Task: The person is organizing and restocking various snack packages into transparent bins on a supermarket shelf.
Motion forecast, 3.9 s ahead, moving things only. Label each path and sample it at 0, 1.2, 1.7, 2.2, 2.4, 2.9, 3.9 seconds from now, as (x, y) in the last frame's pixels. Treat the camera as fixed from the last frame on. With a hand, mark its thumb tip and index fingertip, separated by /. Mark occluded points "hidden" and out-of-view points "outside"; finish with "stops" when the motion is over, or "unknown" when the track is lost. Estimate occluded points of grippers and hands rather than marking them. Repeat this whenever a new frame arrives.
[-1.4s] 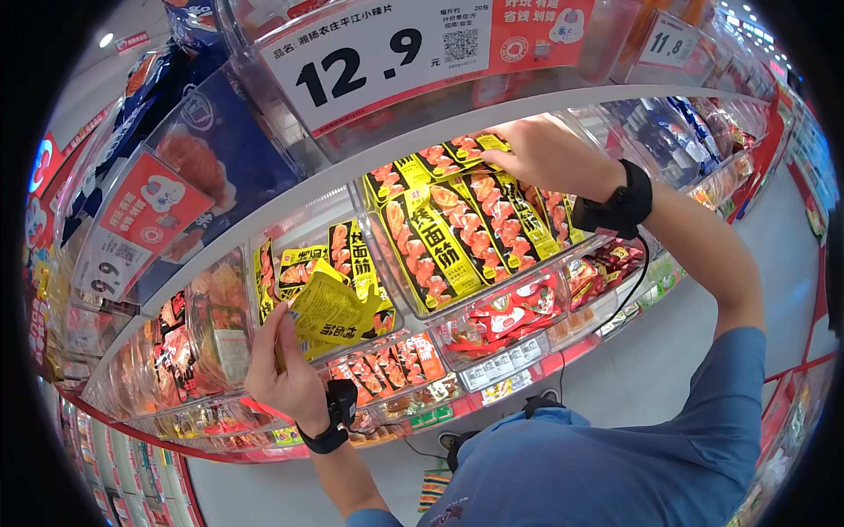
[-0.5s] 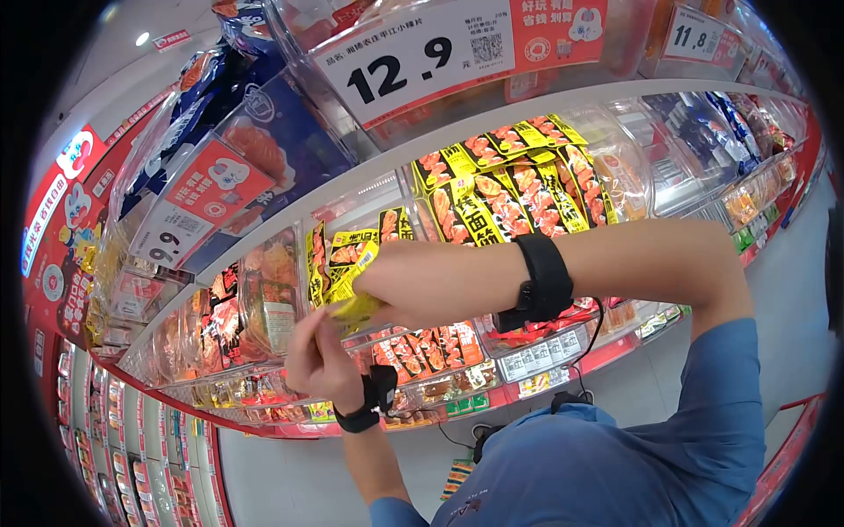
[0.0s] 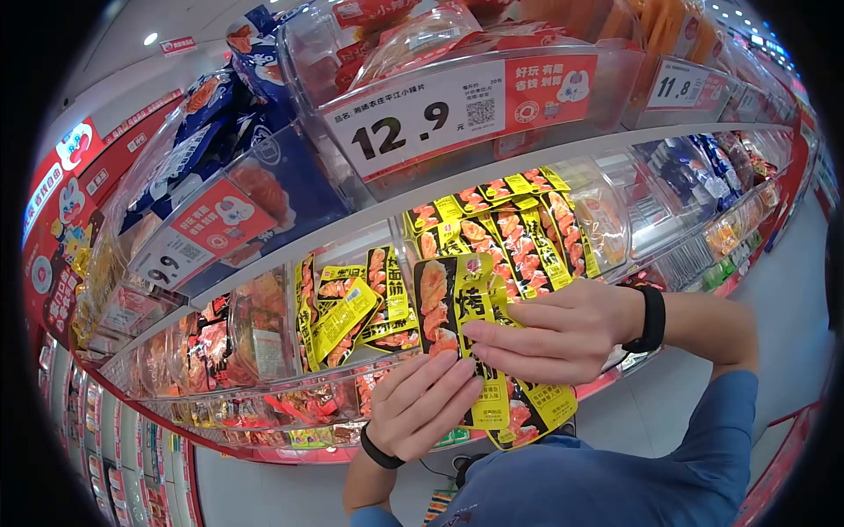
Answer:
bunch of yellow gluten snack packets: (475, 343) (533, 259) (548, 231) (539, 245) stops
yellow and black gluten snack packet: (343, 320) (343, 320) (343, 320) (343, 320) (343, 320) (354, 307) (467, 446)
left hand: (462, 398)/(476, 380) (512, 303)/(532, 270) (541, 273)/(557, 244) (523, 341)/(526, 321) (350, 317)/(335, 297) (381, 350)/(350, 287) (485, 459)/(497, 448)
right hand: (522, 348)/(499, 343) (582, 241)/(562, 213) (587, 261)/(579, 248) (566, 298)/(562, 275) (569, 289)/(563, 262) (540, 301)/(523, 253) (525, 366)/(517, 333)

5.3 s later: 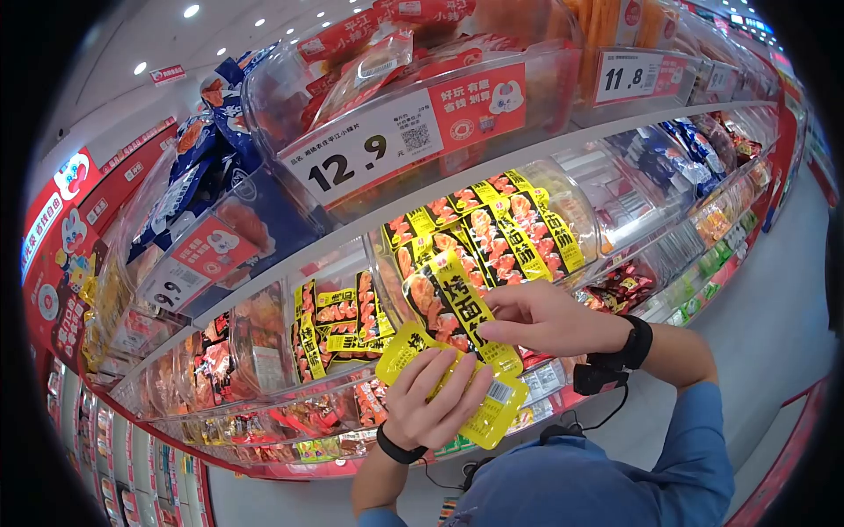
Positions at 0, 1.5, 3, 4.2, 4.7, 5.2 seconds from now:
yellow and black gluten snack packet: (452, 386) (439, 412) (508, 356) (498, 206) (513, 204) hidden
yellow and black gluten snack packet: (458, 314) (501, 251) stops
left hand: (471, 387)/(488, 370) (458, 411)/(460, 394) (513, 407)/(504, 424) (360, 352)/(354, 335) (355, 334)/(341, 318) (352, 343)/(353, 330)
right hand: (482, 332)/(506, 334) (490, 329)/(494, 316) (495, 334)/(493, 309) (524, 226)/(498, 201) (525, 207)/(529, 205) (517, 234)/(498, 217)

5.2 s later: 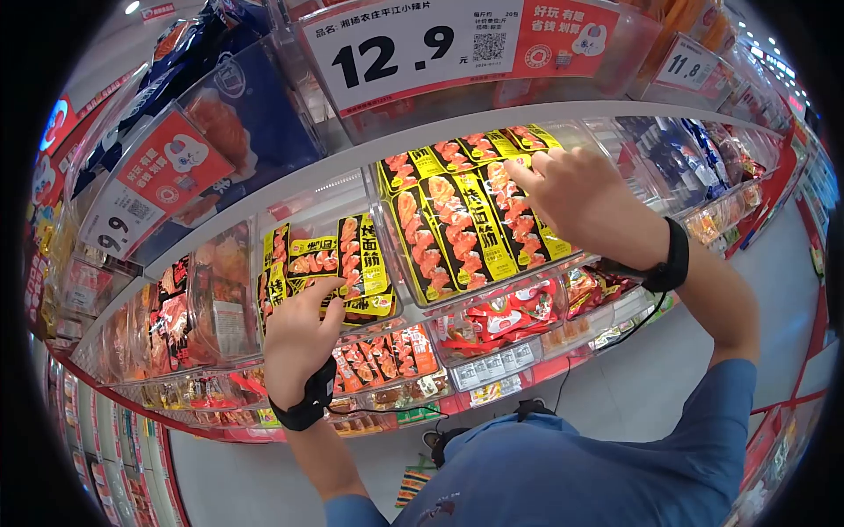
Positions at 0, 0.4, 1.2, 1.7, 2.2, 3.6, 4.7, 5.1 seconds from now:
yellow and black gluten snack packet: (360, 257) (360, 257) (360, 257) (362, 263) (328, 232) (451, 293) (481, 164) (469, 212)
yellow and black gluten snack packet: hidden hidden hidden hidden hidden (457, 375) (453, 372) (473, 332)
yellow and black gluten snack packet: hidden hidden hidden hidden hidden (433, 384) (408, 385) (421, 347)
left hand: (334, 302)/(334, 286) (334, 310)/(325, 280) (366, 295)/(332, 287) (363, 302)/(347, 302) (319, 250)/(311, 235) (449, 403)/(437, 324) (422, 412)/(399, 348) (440, 375)/(403, 317)
right hand: (544, 195)/(526, 173) (494, 293)/(476, 243) (497, 266)/(507, 214) (501, 263)/(510, 222) (504, 257)/(514, 228) (509, 368)/(474, 342) (512, 166)/(491, 148) (522, 332)/(502, 275)

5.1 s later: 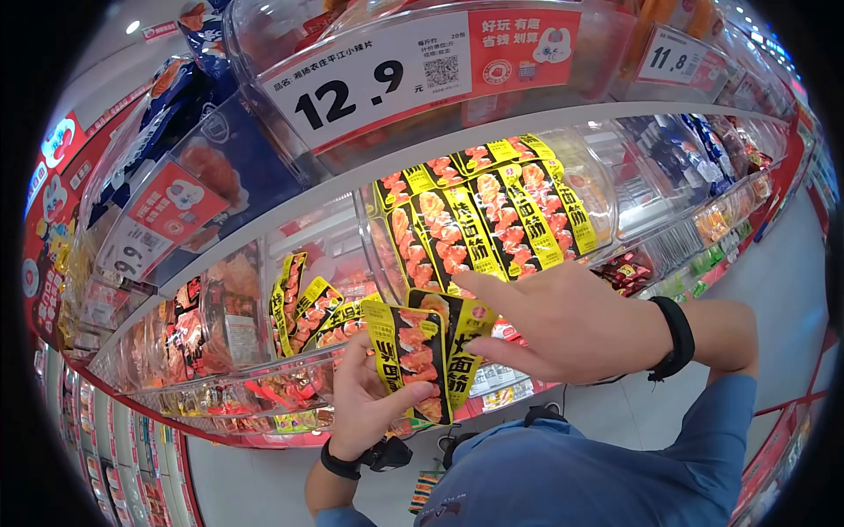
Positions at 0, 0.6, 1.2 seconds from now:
yellow and black gluten snack packet: (456, 345) (482, 331) (467, 198)
left hand: (427, 385)/(392, 331) (439, 370)/(399, 322) (418, 373)/(365, 323)
right hand: (503, 345)/(481, 290) (489, 292)/(469, 280) (476, 197)/(480, 213)

